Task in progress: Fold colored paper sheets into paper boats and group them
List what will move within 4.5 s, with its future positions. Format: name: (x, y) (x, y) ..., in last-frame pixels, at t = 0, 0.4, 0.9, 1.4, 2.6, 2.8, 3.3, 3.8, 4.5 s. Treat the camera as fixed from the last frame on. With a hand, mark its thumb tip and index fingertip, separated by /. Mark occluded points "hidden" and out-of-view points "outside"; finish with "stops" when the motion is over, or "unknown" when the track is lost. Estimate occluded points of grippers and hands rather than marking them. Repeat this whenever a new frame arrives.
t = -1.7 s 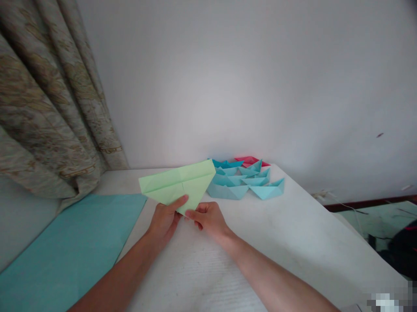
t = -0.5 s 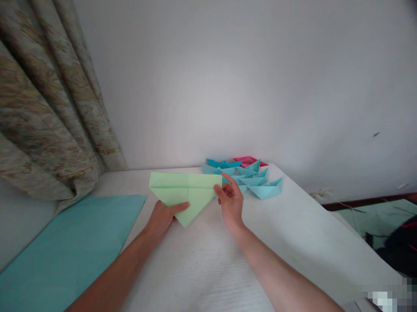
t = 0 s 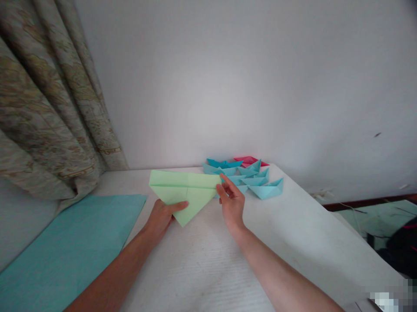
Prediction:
light green folded paper: (185, 192) (183, 191) (183, 192) (184, 189) (182, 189) (179, 187) (178, 192) (186, 245) (184, 251)
left hand: (189, 202)/(187, 190) (188, 201)/(185, 189) (186, 201)/(185, 191) (184, 196)/(186, 190) (179, 194)/(178, 188) (177, 193)/(176, 186) (172, 190)/(171, 186) (187, 218)/(187, 192) (187, 237)/(191, 220)
right hand: (219, 185)/(221, 175) (218, 184)/(218, 181) (211, 191)/(210, 187) (211, 201)/(204, 199) (202, 203)/(195, 190) (203, 202)/(204, 179) (214, 198)/(207, 197) (187, 234)/(182, 226) (190, 231)/(189, 229)

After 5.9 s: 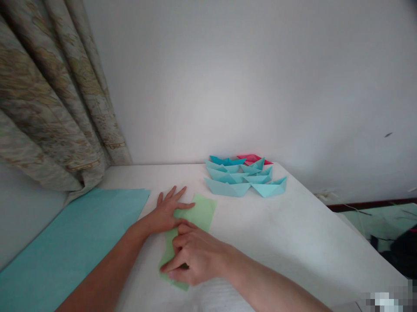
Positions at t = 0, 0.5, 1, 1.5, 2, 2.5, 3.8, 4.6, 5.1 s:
right hand: (169, 277)/(163, 272) (166, 271)/(162, 266) (161, 275)/(150, 267) (160, 277)/(150, 266) (161, 276)/(155, 266) (165, 282)/(156, 272) (156, 284)/(149, 270) (157, 282)/(151, 271) (157, 273)/(156, 267)

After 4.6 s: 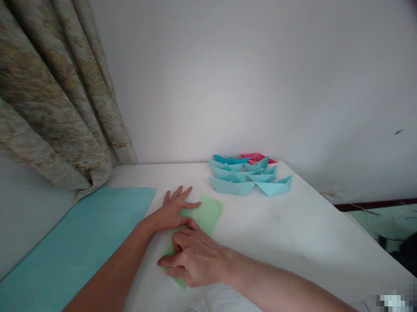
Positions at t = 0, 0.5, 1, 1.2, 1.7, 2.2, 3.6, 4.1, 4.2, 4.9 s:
light green folded paper: (192, 237) (191, 236) (191, 237) (192, 236) (191, 237) (191, 237) (188, 232) (190, 220) (190, 219) (196, 210)
right hand: (165, 277)/(159, 267) (165, 269)/(163, 263) (165, 269)/(159, 266) (170, 261)/(175, 265) (167, 273)/(165, 266) (165, 275)/(155, 263) (191, 265)/(188, 267) (192, 226)/(187, 223) (193, 224)/(188, 218) (203, 196)/(207, 188)

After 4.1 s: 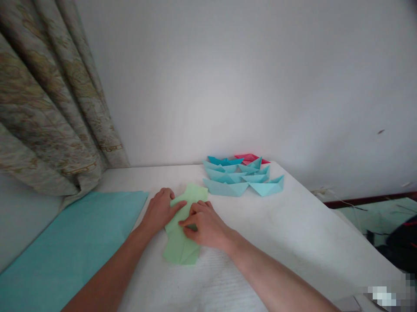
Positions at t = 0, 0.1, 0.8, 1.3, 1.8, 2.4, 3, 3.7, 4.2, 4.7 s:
light green folded paper: (184, 224) (184, 222) (189, 213) (191, 212) (190, 216) (186, 235) (181, 244) (174, 247) (176, 239) (193, 225)
left hand: (183, 201)/(174, 200) (182, 200)/(177, 196) (180, 190)/(185, 192) (185, 202)/(186, 196) (187, 200)/(189, 191) (197, 213)/(201, 196) (190, 202)/(191, 208) (190, 204)/(189, 210) (189, 200)/(187, 207) (192, 205)/(189, 212)
right hand: (185, 229)/(180, 226) (187, 228)/(181, 221) (197, 198)/(200, 190) (195, 198)/(196, 195) (194, 200)/(188, 200) (190, 204)/(191, 205) (192, 199)/(195, 207) (191, 205)/(193, 214) (191, 201)/(193, 207) (197, 197)/(200, 203)

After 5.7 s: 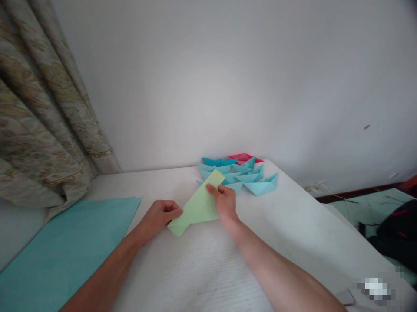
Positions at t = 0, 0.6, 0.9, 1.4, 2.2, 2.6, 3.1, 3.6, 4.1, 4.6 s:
light green folded paper: (200, 204) (206, 196) (189, 221) (183, 218) (189, 227) (190, 221) (191, 228) (182, 220) (187, 217) (186, 215)
left hand: (184, 210)/(181, 218) (177, 203)/(173, 213) (185, 209)/(188, 211) (183, 202)/(185, 199) (188, 216)/(187, 202) (189, 212)/(185, 192) (190, 213)/(191, 198) (182, 200)/(181, 206) (191, 212)/(184, 186) (176, 210)/(183, 194)
right hand: (208, 185)/(209, 193) (217, 181)/(222, 192) (194, 195)/(194, 199) (185, 203)/(191, 209) unknown

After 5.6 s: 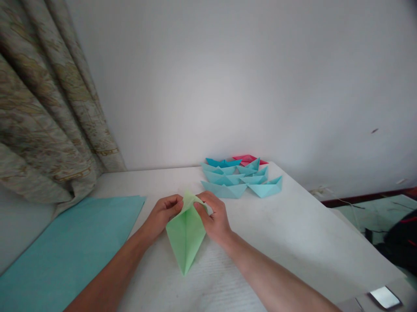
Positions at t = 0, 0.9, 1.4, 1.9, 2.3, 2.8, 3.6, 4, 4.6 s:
light green folded paper: (186, 230) (187, 225) (186, 226) (188, 220) (175, 207) (187, 195) (189, 213) stops
left hand: (187, 201)/(184, 211) (188, 206)/(195, 201) (184, 207)/(194, 202) (179, 201)/(186, 194) (164, 188)/(163, 183) (180, 205)/(185, 188) (187, 212)/(191, 204) (185, 207)/(186, 209) (184, 205)/(187, 206)
right hand: (197, 203)/(192, 204) (196, 203)/(193, 204) (193, 206)/(192, 209) (198, 197)/(196, 195) (194, 220)/(178, 216) (199, 197)/(195, 196) (193, 207)/(194, 210) (195, 201)/(200, 211) (197, 199)/(200, 208)

